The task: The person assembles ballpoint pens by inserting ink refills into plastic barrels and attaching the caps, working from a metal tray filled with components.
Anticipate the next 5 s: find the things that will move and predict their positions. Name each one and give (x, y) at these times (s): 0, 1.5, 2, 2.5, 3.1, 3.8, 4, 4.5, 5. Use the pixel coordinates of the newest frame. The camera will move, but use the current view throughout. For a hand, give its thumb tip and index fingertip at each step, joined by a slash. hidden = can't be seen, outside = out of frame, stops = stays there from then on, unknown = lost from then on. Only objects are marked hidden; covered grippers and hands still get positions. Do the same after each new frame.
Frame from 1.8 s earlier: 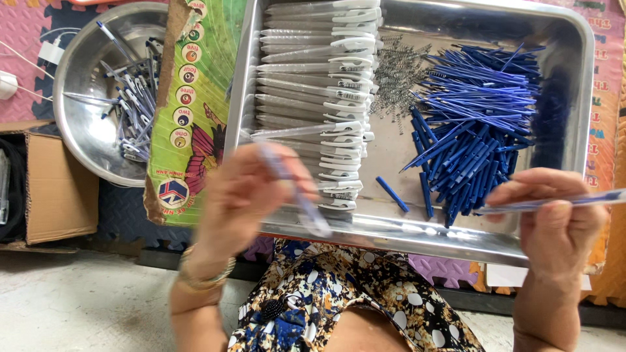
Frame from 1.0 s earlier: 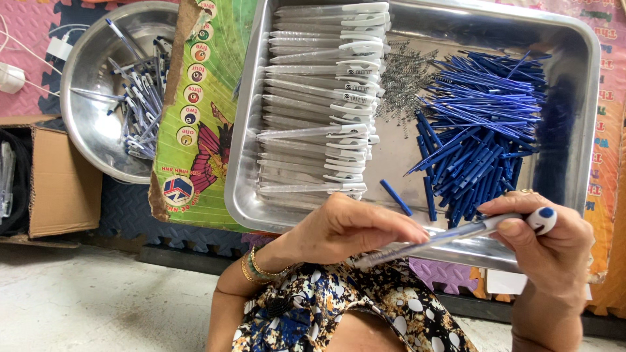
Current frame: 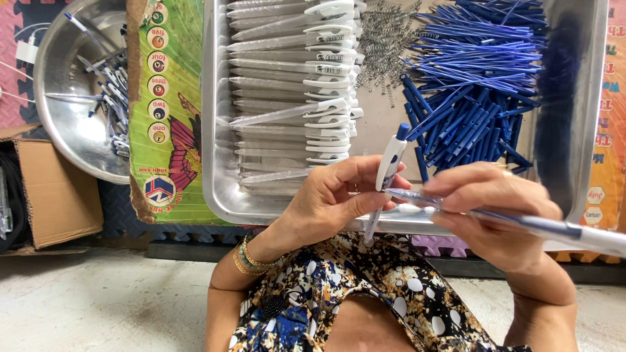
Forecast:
white and blue ballpoint pen: (523, 222) (601, 162) (617, 61) (550, 80) (533, 70) (605, 12) (620, 9) (620, 7) (625, 11)
ballpoint pen with clear barrel: (384, 186) (386, 187) (388, 196) (379, 190) (381, 193) (347, 169) (329, 109) (286, 76) (272, 82)
dark blue pen plunger: (402, 132) (434, 126) (492, 127) (533, 165) stops
blue ink refill: hidden hidden (452, 148) (454, 126) (453, 131) (541, 24) (531, 21) (527, 29) (533, 28)
left hand: (384, 203)/(401, 168) (394, 194)/(409, 158) (398, 204)/(412, 167) (392, 199)/(405, 164) (396, 202)/(411, 169) (365, 177)/(379, 149) (346, 109)/(359, 92) (324, 93)/(336, 52) (410, 66)/(406, 67)
right hand: (441, 217)/(451, 204) (514, 138)/(485, 140) (548, 73)/(539, 91) (530, 93)/(532, 85) (480, 106)/(463, 109) (569, 3)/(557, 24) outside/(569, 23) (584, 5)/(569, 28) (591, 0)/(576, 23)

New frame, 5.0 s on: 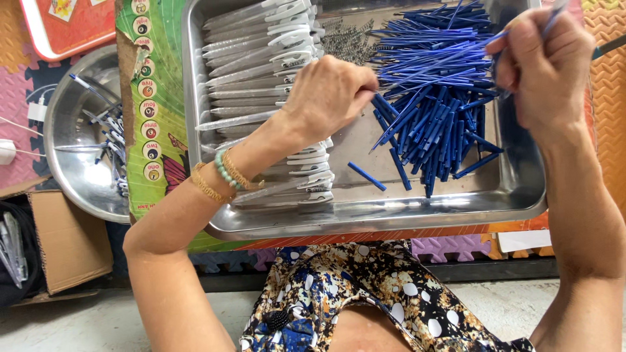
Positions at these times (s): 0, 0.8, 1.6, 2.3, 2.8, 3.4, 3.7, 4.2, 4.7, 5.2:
white and blue ballpoint pen: (548, 24) (529, 21) (509, 20) (535, 10) (578, 52) (530, 120) (532, 115) (436, 214) (477, 99) (610, 19)
ballpoint pen with clear barrel: hidden hidden hidden hidden (263, 111) (376, 144) (381, 138) (371, 136) (371, 165) (350, 177)
dark blue pen plunger: hidden hidden hidden hidden hidden (391, 73) (393, 72) (387, 66) (418, 109) (506, 69)
left hand: (372, 91)/(369, 92) (189, 116)/(184, 95) (192, 136)/(187, 127) (173, 104)/(172, 89) (268, 121)/(275, 90) (381, 165)/(392, 123) (387, 161)/(395, 119) (385, 144)/(384, 112) (377, 177)/(397, 148) (357, 188)/(378, 151)
right hand: (516, 19)/(509, 38) (508, 25)/(501, 23) (494, 33)/(494, 44) (515, 22)/(494, 55) (480, 70)/(485, 57) (416, 135)/(437, 119) (416, 131)/(437, 114) (386, 146)/(387, 151) (425, 110)/(410, 99) (552, 31)/(533, 67)

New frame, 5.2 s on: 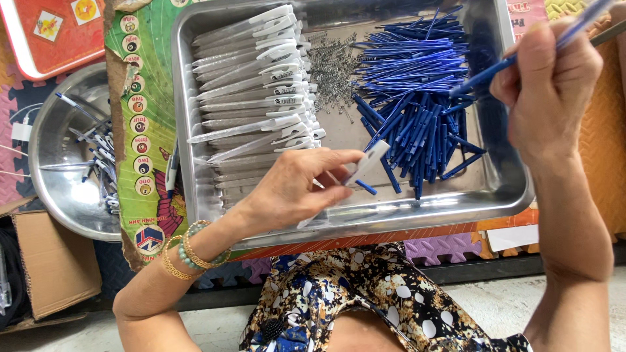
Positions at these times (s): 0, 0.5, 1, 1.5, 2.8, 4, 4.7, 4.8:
white and blue ballpoint pen: (572, 29) (487, 111) (445, 105) (442, 106) (452, 97) (421, 107) (431, 79) (428, 73)
ballpoint pen with clear barrel: (344, 183) (351, 178) (342, 128) (356, 116) (307, 147) (272, 114) (255, 82) (252, 82)
left hand: (351, 193)/(369, 157) (352, 191)/(367, 157) (373, 125)/(371, 128) (384, 122)/(386, 111) (320, 146)/(310, 161) (268, 98)/(270, 105) (261, 90)/(261, 74) (257, 91)/(260, 75)
right hand: (522, 41)/(508, 73) (445, 127)/(433, 122) (416, 139)/(394, 138) (417, 138)/(393, 139) (432, 127)/(408, 124) (416, 120)/(418, 108) (423, 94)/(423, 82) (421, 88)/(423, 76)

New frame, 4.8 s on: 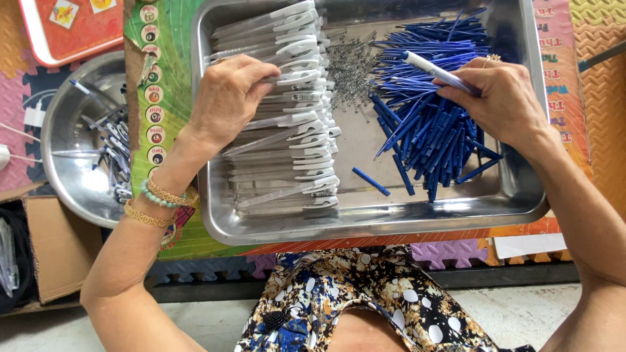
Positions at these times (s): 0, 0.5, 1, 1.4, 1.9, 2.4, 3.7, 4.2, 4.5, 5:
white and blue ballpoint pen: (447, 77) (499, 58) (568, 148) (550, 133) (511, 208) (480, 217) (476, 219) (489, 212) (494, 220) (492, 193)
ballpoint pen with clear barrel: (185, 155) (185, 155) (185, 155) (185, 155) (185, 155) (194, 136) (353, 213) (356, 217) (373, 237) (354, 181)
left hand: (274, 88)/(279, 72) (154, 114)/(135, 96) (214, 222)/(207, 198) (221, 214)/(204, 193) (183, 185)/(171, 163) (183, 139)/(190, 115) (359, 217)/(363, 196) (343, 217)/(349, 213) (366, 256)/(386, 217) (355, 201)/(360, 169)
right hand: (439, 92)/(441, 80) (483, 72)/(484, 59) (542, 120)/(524, 111) (525, 122)/(523, 110) (533, 221)/(489, 166) (489, 233)/(432, 192) (403, 209)/(397, 191) (425, 205)/(419, 189) (416, 211)/(409, 198) (435, 179)/(438, 174)

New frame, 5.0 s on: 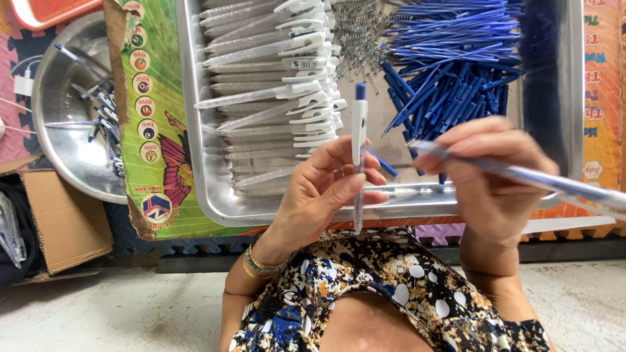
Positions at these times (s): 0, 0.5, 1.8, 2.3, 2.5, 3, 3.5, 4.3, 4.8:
white and blue ballpoint pen: (523, 176) (507, 177) (512, 104) outside (602, 72) (459, 125) outside (421, 103) (413, 115)
ballpoint pen with clear barrel: (359, 158) (369, 172) (403, 191) (406, 196) (410, 194) (404, 194) (379, 180) (359, 154) (343, 144)
dark blue pen plunger: (360, 92) (387, 110) (437, 152) outside (511, 118) hidden hidden hidden hidden
blue ink refill: hidden hidden hidden (480, 135) (461, 141) (438, 154) (515, 20) hidden hidden
left hand: (360, 182)/(366, 144) (373, 192)/(379, 149) (390, 208)/(403, 170) (391, 208)/(409, 171) (392, 206)/(408, 171) (393, 206)/(409, 170) (367, 188)/(374, 163) (378, 163)/(388, 158) (389, 163)/(386, 155)
right hand: (454, 157)/(459, 152) (416, 171)/(433, 162) (454, 137)/(440, 146) outside (553, 83)/(536, 96) (438, 162)/(428, 151) outside/(548, 11) (418, 147)/(391, 147) (412, 146)/(380, 152)

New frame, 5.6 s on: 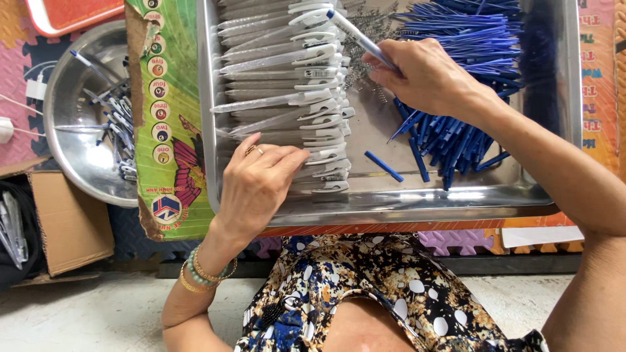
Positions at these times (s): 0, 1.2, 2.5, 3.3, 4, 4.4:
white and blue ballpoint pen: (367, 44) (425, 92) (463, 78) (534, 147) (498, 167) (463, 158)
ballpoint pen with clear barrel: hidden hidden (276, 194) (369, 170) (367, 177) (361, 175)
left hand: (298, 158)/(306, 154) (215, 124)/(203, 115) (272, 186)/(280, 149) (370, 181)/(378, 144) (376, 192)/(377, 156) (366, 182)/(366, 147)
right hand: (373, 71)/(380, 72) (429, 105)/(421, 91) (465, 104)/(458, 126) (427, 172)/(440, 153) (394, 175)/(410, 166) (396, 167)/(404, 160)

